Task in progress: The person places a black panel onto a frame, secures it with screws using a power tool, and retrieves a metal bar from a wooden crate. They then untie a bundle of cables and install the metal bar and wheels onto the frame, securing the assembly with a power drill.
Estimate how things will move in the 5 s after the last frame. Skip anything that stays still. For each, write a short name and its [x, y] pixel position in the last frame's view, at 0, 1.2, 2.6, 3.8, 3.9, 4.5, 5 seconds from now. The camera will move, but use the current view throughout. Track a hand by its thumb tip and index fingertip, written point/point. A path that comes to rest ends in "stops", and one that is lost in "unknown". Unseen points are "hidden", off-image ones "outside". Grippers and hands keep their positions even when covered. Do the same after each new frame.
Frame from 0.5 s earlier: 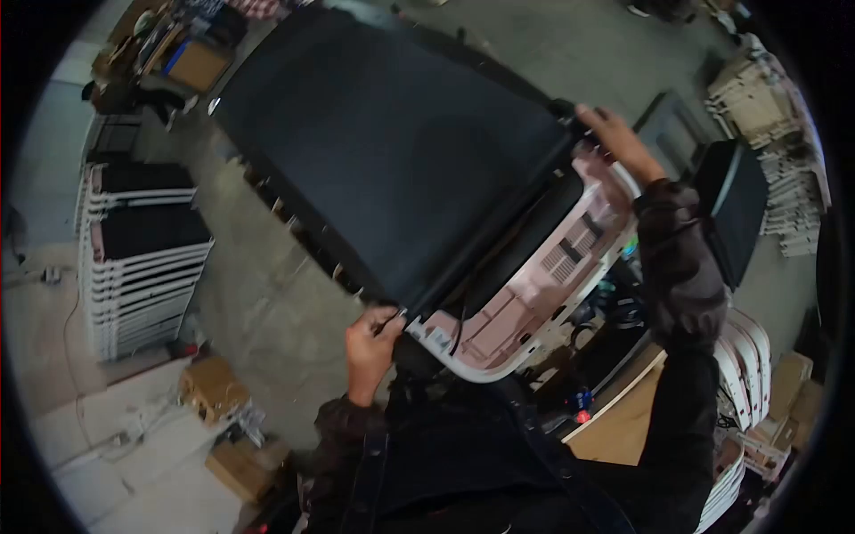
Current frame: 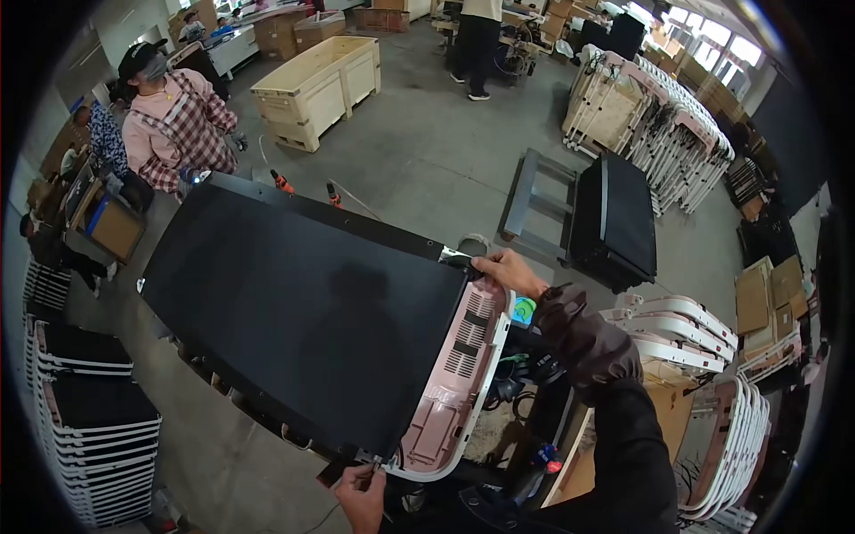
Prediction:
large black panel: [307, 314] [397, 347] [406, 385] stops
blue cordless drill: [548, 461] [548, 461] [548, 461] [550, 496] [538, 522] [496, 523] [502, 515]
left hand: [378, 470]/[369, 468] [388, 452]/[375, 450] [371, 449]/[387, 449] stops
right hand: [474, 260]/[481, 275] [455, 440]/[465, 435] [406, 472]/[408, 468] [532, 501]/[546, 495] [517, 527]/[531, 516] outside/[482, 521] [482, 531]/[488, 520]

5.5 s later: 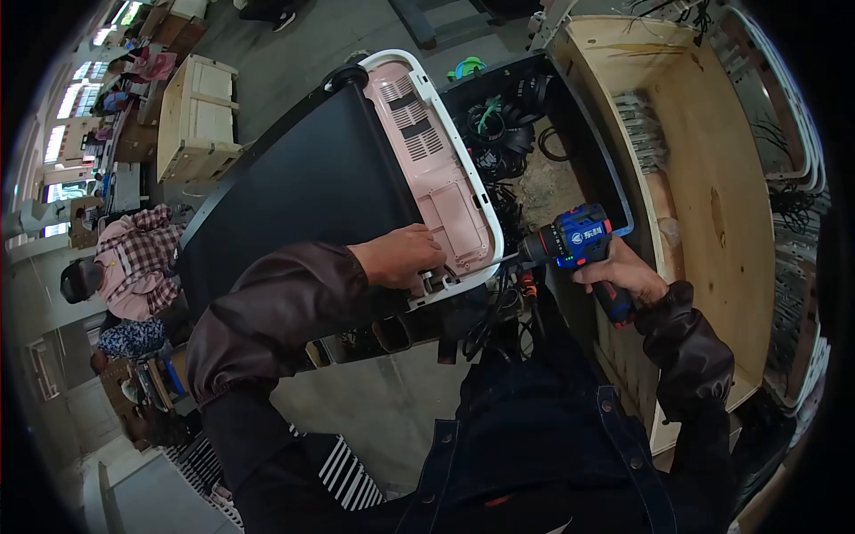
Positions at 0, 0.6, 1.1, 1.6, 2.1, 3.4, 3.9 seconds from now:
blue cordless drill: [580, 240] [587, 233] [610, 186] [601, 197] stops
left hand: [415, 295]/[432, 277] [399, 295]/[363, 265] [395, 286]/[359, 266] [292, 329]/[274, 311] [281, 326]/[264, 312] [287, 323]/[270, 306] [280, 343]/[273, 328]
right hand: [580, 275]/[578, 263] [581, 267]/[579, 244] [600, 204]/[608, 194] [488, 402]/[493, 390] [438, 394]/[440, 383] [383, 278]/[377, 279] [386, 298]/[379, 300]

